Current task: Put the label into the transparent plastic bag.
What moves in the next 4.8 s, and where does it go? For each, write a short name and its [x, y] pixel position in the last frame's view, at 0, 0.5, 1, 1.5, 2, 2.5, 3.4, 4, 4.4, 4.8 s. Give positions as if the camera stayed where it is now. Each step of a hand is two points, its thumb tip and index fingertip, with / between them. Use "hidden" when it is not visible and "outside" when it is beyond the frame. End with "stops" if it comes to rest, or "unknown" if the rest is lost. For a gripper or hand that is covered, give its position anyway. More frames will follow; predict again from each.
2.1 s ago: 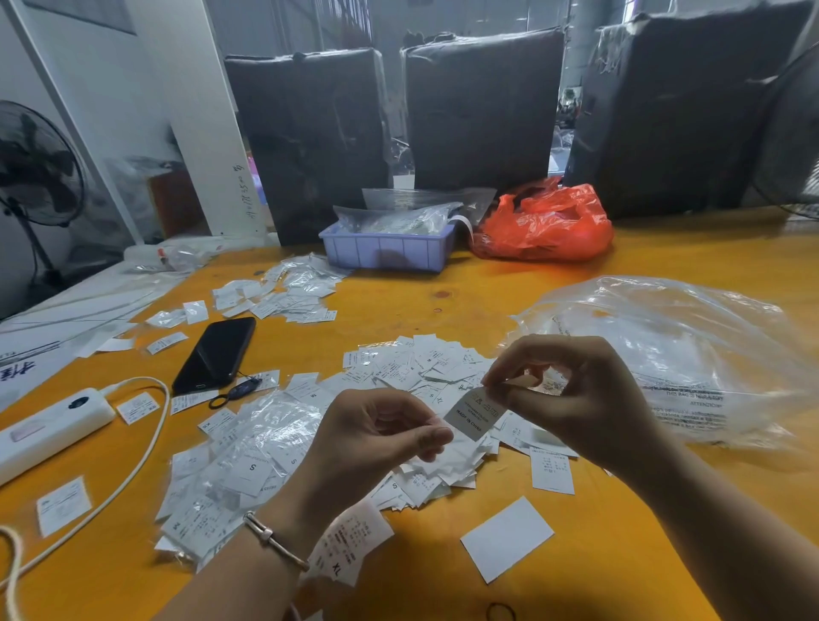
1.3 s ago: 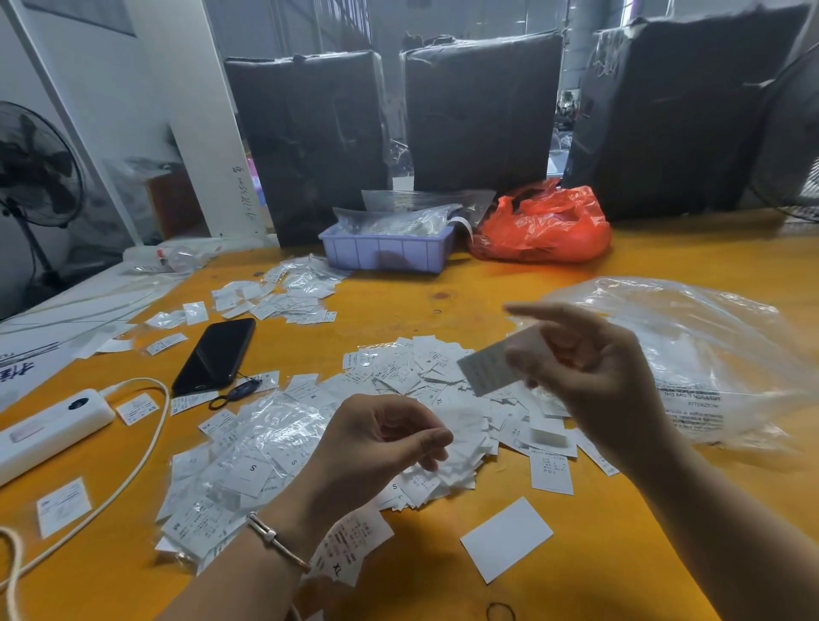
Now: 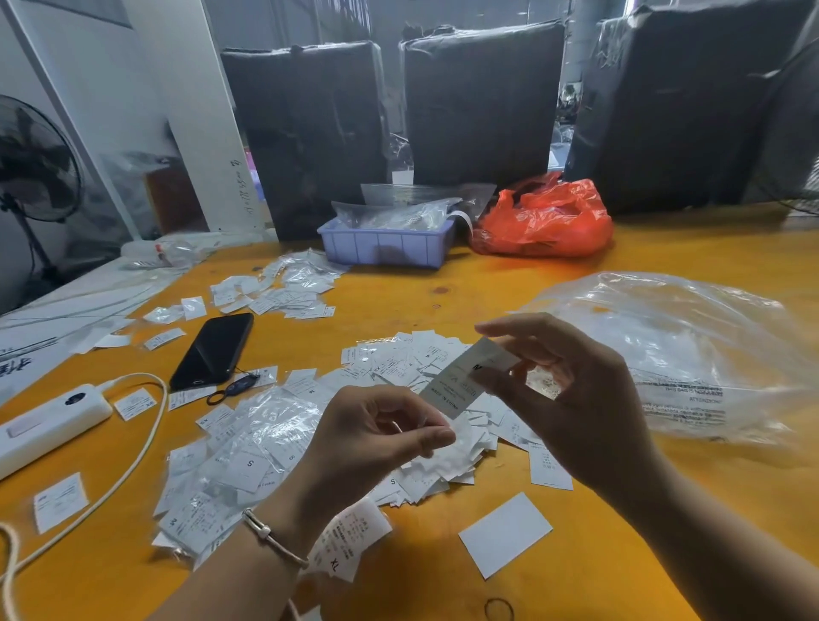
white printed label: [466, 379] [465, 401] [461, 384] [449, 435] [432, 423] [366, 425] hidden hidden hidden hidden
small clear plastic pouch: [454, 442] [450, 442] [443, 431] [446, 438] [432, 425] [366, 427] hidden hidden hidden hidden
small clear plastic pouch: hidden hidden hidden hidden hidden hidden hidden [602, 339] [512, 374] [443, 406]
left hand: [451, 434]/[449, 426] [450, 429]/[446, 427] [439, 416]/[441, 417] [448, 428]/[450, 427] [441, 415]/[443, 418] [391, 399]/[394, 395] [424, 432]/[415, 417] [420, 425]/[416, 421] [431, 405]/[428, 389] [434, 430]/[433, 417]
right hand: [477, 372]/[480, 330] [489, 375]/[483, 373] [495, 377]/[493, 368] [467, 414]/[465, 409] [468, 396]/[456, 388] [553, 343]/[544, 341] [609, 360]/[604, 323] [597, 327]/[595, 321] [519, 360]/[506, 354] [457, 403]/[449, 391]

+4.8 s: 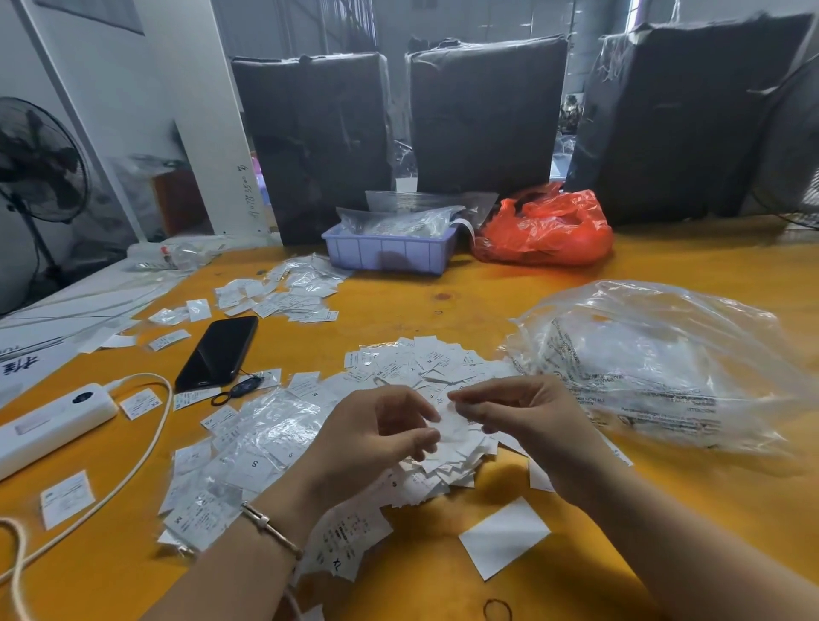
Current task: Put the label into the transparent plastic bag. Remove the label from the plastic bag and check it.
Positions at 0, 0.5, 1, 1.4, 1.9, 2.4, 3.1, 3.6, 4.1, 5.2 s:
white XL size label: [544, 475] [544, 475] [548, 455] [549, 435] [506, 365] [485, 367] [474, 385] [468, 417] [471, 415] [447, 443]
small clear plastic pouch: [445, 410] [385, 381] [402, 398] [426, 406] [424, 404] [437, 421] [444, 421] [443, 433] [445, 430] [444, 446]
left hand: [436, 434]/[435, 421] [382, 392]/[381, 388] [423, 412]/[404, 395] [418, 415]/[431, 407] [426, 415]/[423, 411] [438, 420]/[439, 405] [446, 429]/[444, 408] [442, 427]/[448, 418] [437, 417]/[448, 401] [447, 446]/[454, 426]
right hand: [459, 407]/[451, 396] [496, 421]/[481, 393] [532, 481]/[528, 426] [526, 437]/[536, 414] [526, 360]/[523, 358] [504, 375]/[505, 364] [494, 377]/[491, 370] [485, 402]/[482, 397] [490, 403]/[489, 399] [459, 425]/[466, 422]

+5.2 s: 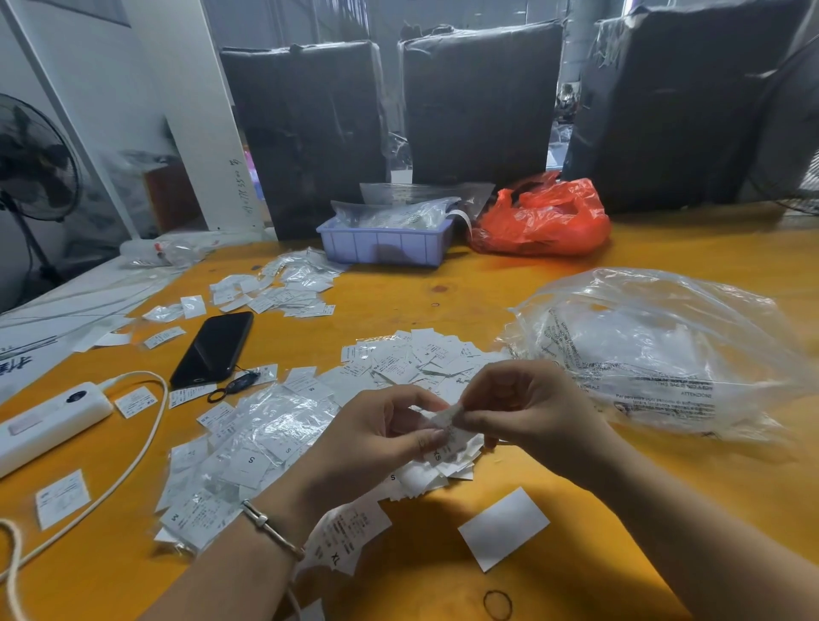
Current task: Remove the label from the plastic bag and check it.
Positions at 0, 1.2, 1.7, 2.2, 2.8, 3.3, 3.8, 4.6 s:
white XL size label: [444, 435] [428, 446] [440, 430] [372, 425] [300, 494] hidden hidden hidden
small clear plastic pouch: [442, 438] [428, 444] [440, 428] [372, 423] [300, 491] hidden hidden hidden
white XS size label: hidden hidden hidden hidden [546, 433] [540, 429] [497, 402] [422, 425]
left hand: [445, 438]/[452, 418] [443, 424]/[440, 421] [425, 404]/[427, 407] [378, 388]/[386, 388] [346, 397]/[351, 404] [405, 423]/[417, 426] [434, 406]/[438, 396] [419, 422]/[425, 414]
right hand: [457, 417]/[464, 413] [442, 429]/[431, 415] [465, 411]/[460, 371] [531, 373]/[513, 368] [514, 427]/[537, 411] [513, 412]/[530, 412] [501, 381]/[508, 388] [610, 364]/[606, 328]

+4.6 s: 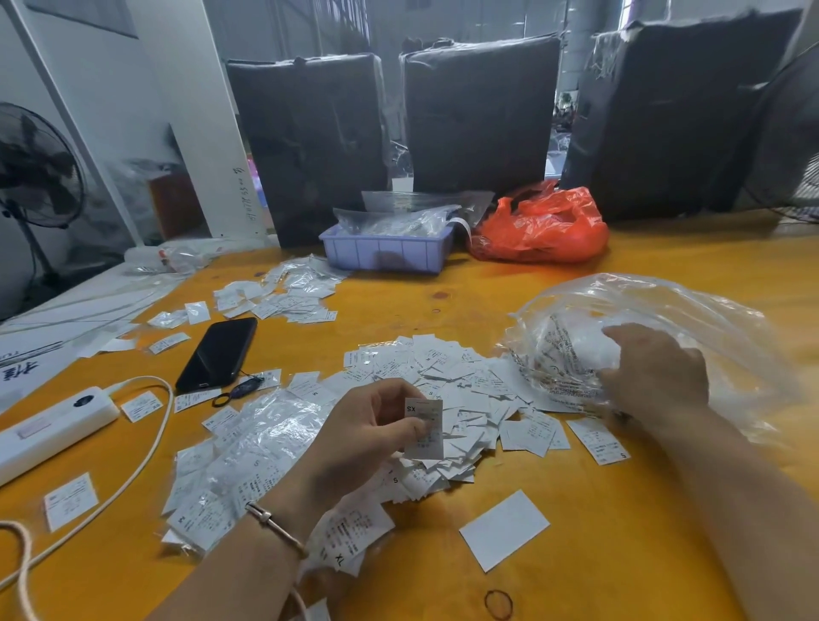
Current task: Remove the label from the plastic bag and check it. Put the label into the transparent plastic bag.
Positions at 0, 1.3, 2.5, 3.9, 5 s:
white XS size label: [424, 429] [446, 439] [426, 409] [514, 349] [505, 461]
small clear plastic pouch: hidden [458, 408] [445, 414] [437, 417] [458, 459]
left hand: [421, 426]/[427, 418] [440, 437]/[444, 435] [447, 426]/[439, 373] [450, 427]/[442, 428] [473, 472]/[465, 479]
right hand: [608, 369]/[604, 334] [466, 428]/[457, 387] [444, 413]/[435, 436] [509, 376]/[509, 324] [505, 453]/[489, 460]

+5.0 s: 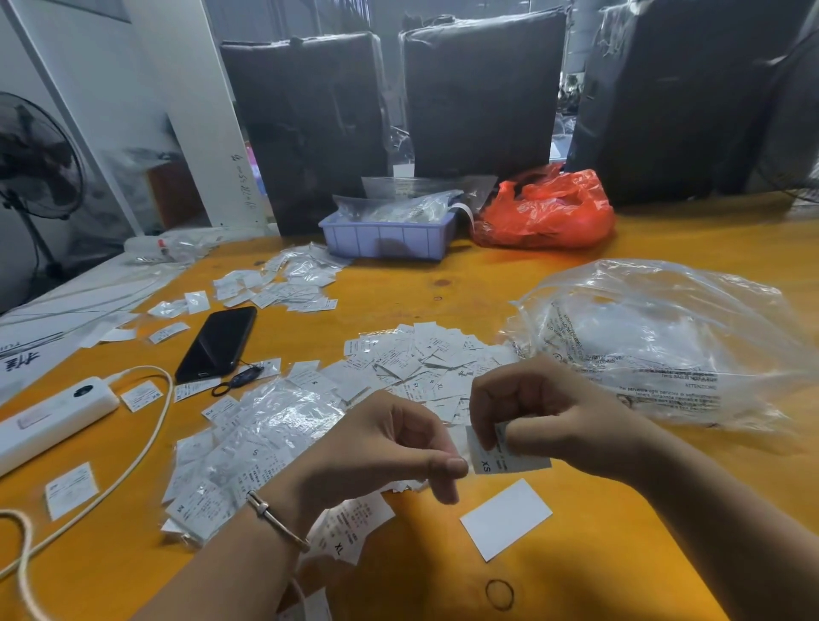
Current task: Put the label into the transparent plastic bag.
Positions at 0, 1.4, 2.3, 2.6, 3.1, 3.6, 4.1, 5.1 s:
white XS size label: [507, 449] [452, 436] [430, 449] [442, 456] [436, 438] [337, 411] hidden hidden
small clear plastic pouch: [458, 448] [447, 441] [430, 447] [442, 452] [436, 435] [337, 409] [336, 439] hidden
left hand: [474, 460]/[465, 468] [455, 426]/[456, 440] [450, 412]/[441, 401] [456, 421]/[450, 416] [440, 408]/[443, 410] [353, 378]/[367, 390] [326, 396]/[343, 413] [396, 416]/[414, 425]
right hand: [506, 442]/[490, 449] [462, 415]/[465, 388] [449, 421]/[442, 389] [465, 406]/[451, 381] [462, 395]/[452, 376] [592, 338]/[575, 332] [595, 346]/[599, 339] [608, 343]/[598, 329]

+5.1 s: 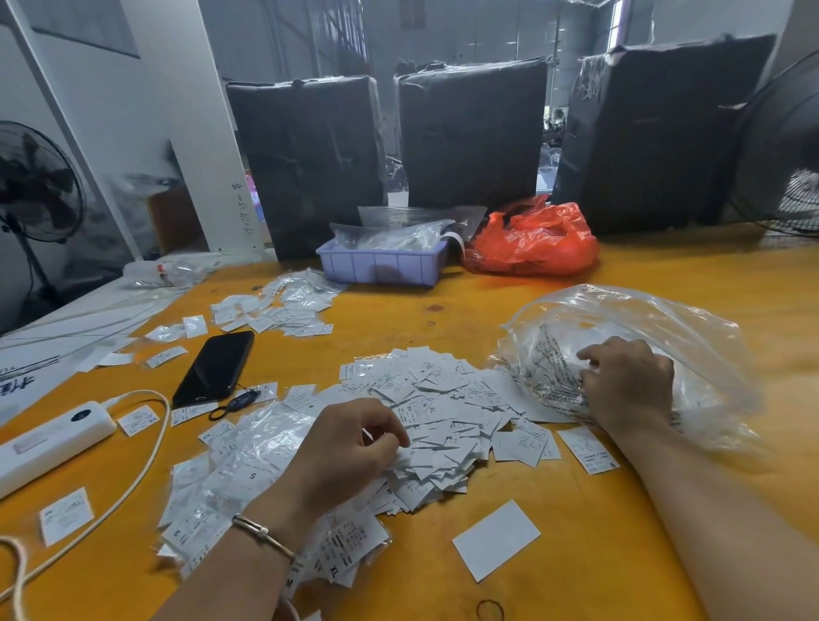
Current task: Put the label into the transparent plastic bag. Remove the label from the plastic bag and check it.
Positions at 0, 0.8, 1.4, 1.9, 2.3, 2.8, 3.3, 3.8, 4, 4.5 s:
small clear plastic pouch: hidden [545, 354] [449, 426] [440, 415] [368, 370] [410, 398] [404, 393] [422, 402] [420, 402] [427, 419]
white XL size label: hidden hidden hidden hidden hidden hidden hidden [489, 425] [481, 424] [441, 437]
left hand: [391, 439]/[408, 448] [399, 417]/[418, 418] [443, 424]/[448, 424] [451, 443]/[444, 414] [387, 370]/[383, 377] [405, 399]/[403, 399] [389, 392]/[374, 385] [416, 421]/[422, 414] [416, 412]/[414, 408] [428, 425]/[425, 417]
right hand: [593, 368]/[583, 355] [535, 357]/[558, 330] [440, 450]/[437, 365] [447, 424]/[446, 384] [433, 432]/[427, 380] [440, 428]/[439, 383] [443, 429]/[441, 407] [469, 421]/[461, 423] [473, 412]/[465, 408] [455, 431]/[438, 426]

